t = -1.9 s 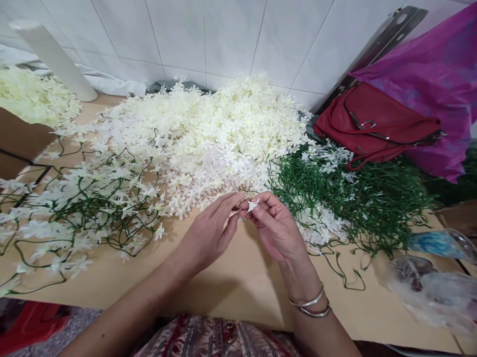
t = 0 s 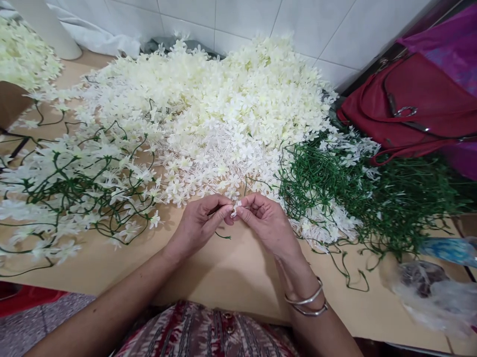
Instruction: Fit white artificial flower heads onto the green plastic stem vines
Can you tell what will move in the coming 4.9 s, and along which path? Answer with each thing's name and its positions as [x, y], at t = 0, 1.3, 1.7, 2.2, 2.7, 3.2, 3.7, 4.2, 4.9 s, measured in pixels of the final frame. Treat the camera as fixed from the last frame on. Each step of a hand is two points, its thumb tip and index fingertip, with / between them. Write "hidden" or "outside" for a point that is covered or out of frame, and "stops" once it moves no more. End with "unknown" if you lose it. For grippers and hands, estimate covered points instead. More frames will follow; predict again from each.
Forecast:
thin green plastic stem: [220, 233] [221, 235] [230, 252] [217, 242] stops
thin green plastic stem: [245, 185] [245, 185] [245, 185] [238, 185] [210, 183] [211, 193] [216, 189] hidden hidden
white artificial flower head: [236, 207] [237, 207] [245, 226] [247, 230] stops
white artificial flower head: hidden hidden hidden hidden hidden hidden hidden [223, 177] [234, 189]
left hand: [233, 207]/[234, 213] [233, 208]/[236, 214] [241, 223]/[239, 227] [220, 198]/[224, 187] [201, 183]/[201, 186] [202, 185]/[203, 193] [222, 189]/[224, 182] [224, 179]/[224, 178] [234, 186]/[234, 182]
right hand: [232, 207]/[238, 209] [234, 206]/[238, 207] [256, 190]/[256, 191] [243, 180]/[236, 185] [240, 178]/[233, 178] [245, 175]/[241, 181] [255, 183]/[257, 185] [254, 183]/[256, 183] [240, 189]/[237, 190]

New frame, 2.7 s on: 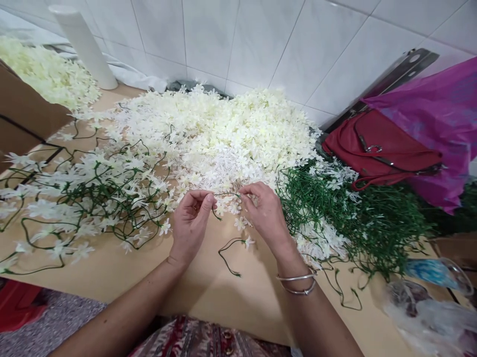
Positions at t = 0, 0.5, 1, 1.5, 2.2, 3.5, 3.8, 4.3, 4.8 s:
thin green plastic stem: [221, 252] [221, 252] [221, 252] [221, 252] [221, 252] [221, 252] [231, 259] [219, 240] [218, 239]
white artificial flower head: [248, 242] [248, 242] [248, 242] [248, 242] [248, 242] [248, 242] [248, 242] [233, 254] [233, 244]
white artificial flower head: hidden hidden hidden [231, 191] [239, 202] [254, 199] [263, 197] [247, 211] [235, 220]
left hand: [213, 194]/[212, 197] [213, 197]/[212, 204] [228, 202]/[229, 196] [231, 193]/[231, 192] [239, 199]/[239, 196] [231, 210]/[236, 206] [236, 272]/[238, 268] [229, 224]/[229, 227] [224, 223]/[225, 223]
right hand: [244, 193]/[238, 193] [248, 192]/[244, 196] [257, 198]/[258, 200] [257, 198]/[258, 198] [245, 202]/[242, 202] [255, 196]/[257, 192] [266, 194]/[264, 192] [244, 209]/[244, 208] [233, 217]/[232, 218]

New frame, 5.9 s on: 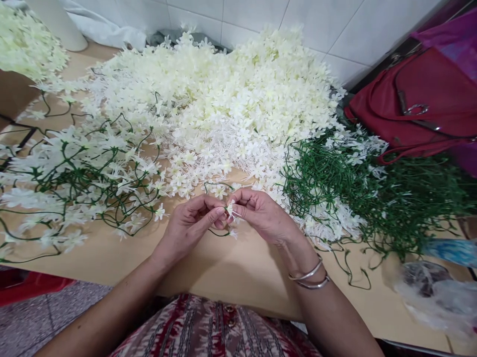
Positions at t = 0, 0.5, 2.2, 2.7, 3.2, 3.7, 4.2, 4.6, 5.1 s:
thin green plastic stem: [207, 183] [207, 183] [207, 183] [224, 184] [222, 177] [212, 226] stops
white artificial flower head: hidden hidden hidden hidden [222, 191] [229, 194] [226, 199] [224, 231] [224, 231]
white artificial flower head: hidden hidden hidden hidden hidden hidden hidden [195, 183] [205, 185]
right hand: [228, 207]/[229, 209] [225, 209]/[229, 208] [251, 182]/[248, 182] [240, 190]/[236, 190] [260, 177]/[256, 178] [238, 191]/[237, 187] [229, 196]/[230, 196] [236, 187]/[232, 186] [230, 177]/[226, 181]

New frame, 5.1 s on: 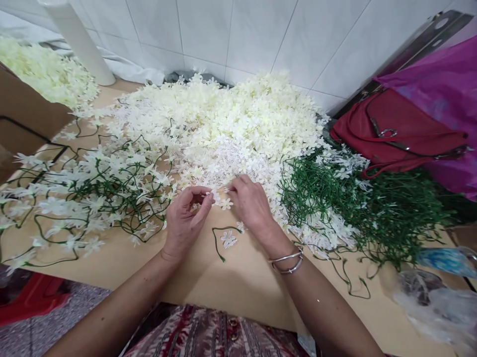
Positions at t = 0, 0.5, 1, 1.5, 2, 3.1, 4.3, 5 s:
thin green plastic stem: [215, 231] [215, 231] [215, 231] [215, 231] [215, 231] [215, 231] [217, 240] [224, 227]
white artificial flower head: [212, 195] [230, 192] [246, 197] [238, 183] [251, 194] [250, 195] [259, 197] [248, 205]
left hand: [210, 195]/[209, 194] [232, 194]/[230, 192] [247, 197]/[242, 196] [237, 186]/[237, 183] [246, 195]/[253, 191] [250, 194]/[249, 193] [237, 225]/[235, 230] [237, 204]/[239, 204]
right hand: [233, 189]/[229, 193] [249, 196]/[251, 195] [247, 199]/[247, 192] [262, 191]/[259, 186] [248, 198]/[257, 195] [249, 197]/[257, 192] [261, 189]/[266, 190] [248, 202]/[249, 205]

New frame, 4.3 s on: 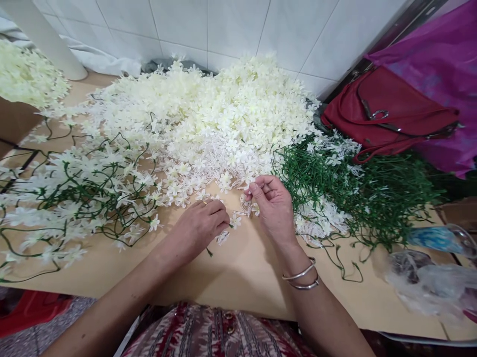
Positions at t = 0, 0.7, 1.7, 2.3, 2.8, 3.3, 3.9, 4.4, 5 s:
thin green plastic stem: [208, 238] [211, 224] [209, 229] [209, 228] [207, 229] [209, 230] [199, 248] [191, 254] [191, 254]
white artificial flower head: [248, 191] [236, 200] [229, 204] [224, 204] [225, 197] [227, 202] [229, 229] [221, 250] [221, 250]
left hand: [229, 221]/[227, 226] [225, 200]/[227, 200] [226, 205]/[226, 209] [223, 205]/[223, 210] [220, 200]/[219, 203] [222, 204]/[223, 207] [218, 228]/[220, 233] [228, 212]/[235, 205] [226, 192]/[221, 200]
right hand: [249, 182]/[255, 183] [235, 197]/[238, 199] [227, 201]/[230, 204] [223, 202]/[227, 204] [234, 192]/[229, 190] [225, 203]/[229, 202] [234, 212]/[237, 211] [235, 209]/[236, 210] [245, 194]/[242, 192]

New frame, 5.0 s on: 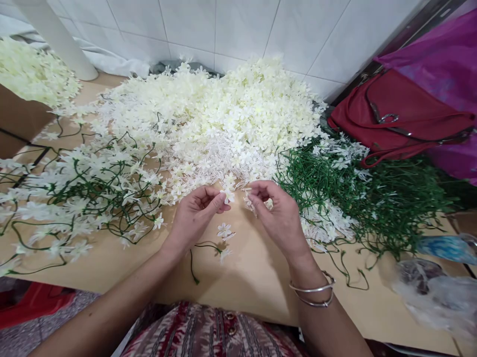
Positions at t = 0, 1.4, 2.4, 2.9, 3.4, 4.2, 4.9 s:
thin green plastic stem: [193, 251] [193, 251] [203, 264] [201, 260] [183, 279] [217, 222] [218, 226]
white artificial flower head: [224, 253] [224, 253] [219, 283] [220, 270] [218, 287] [233, 229] [232, 236]
white artificial flower head: [227, 194] [236, 198] [251, 193] [223, 220] [211, 257] [241, 199] [234, 205]
left hand: [230, 193]/[224, 201] [234, 203]/[234, 201] [195, 292]/[210, 280] [190, 283]/[195, 287] [166, 267]/[171, 274] [223, 202]/[223, 203] [227, 206]/[226, 209]
right hand: [249, 196]/[246, 193] [240, 200]/[234, 184] [250, 191]/[253, 191] [226, 220]/[227, 224] [207, 253]/[215, 251] [237, 199]/[239, 197] [230, 205]/[232, 204]

